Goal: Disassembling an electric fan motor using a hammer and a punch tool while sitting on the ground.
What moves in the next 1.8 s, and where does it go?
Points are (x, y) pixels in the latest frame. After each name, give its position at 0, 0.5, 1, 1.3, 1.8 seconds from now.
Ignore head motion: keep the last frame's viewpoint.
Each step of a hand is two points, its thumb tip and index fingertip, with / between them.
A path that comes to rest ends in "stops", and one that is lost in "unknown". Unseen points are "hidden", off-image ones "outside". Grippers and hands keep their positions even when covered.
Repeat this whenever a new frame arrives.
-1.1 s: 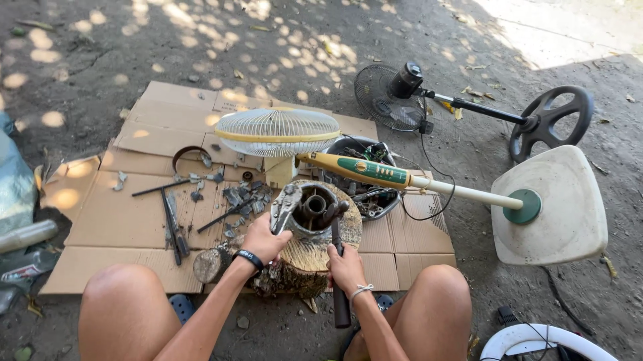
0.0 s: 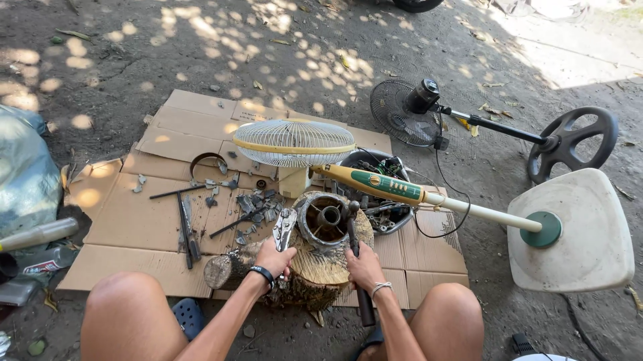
silver locking pliers: (284, 232) (249, 230) (204, 241) (228, 229) (236, 244)
dark-handled hammer: (359, 263) (327, 269) (281, 283) (280, 277) (277, 284)
round metal motor housing: (325, 220) (292, 222) (247, 236) (245, 240) (235, 247)
left hand: (291, 254)/(288, 253) (259, 250)/(255, 249) (225, 252)/(224, 258) (241, 248)/(235, 251) (246, 272)/(234, 269)
right hand: (347, 253)/(348, 258) (316, 257)/(318, 263) (271, 264)/(275, 266) (268, 271)/(267, 272) (262, 274)/(265, 279)

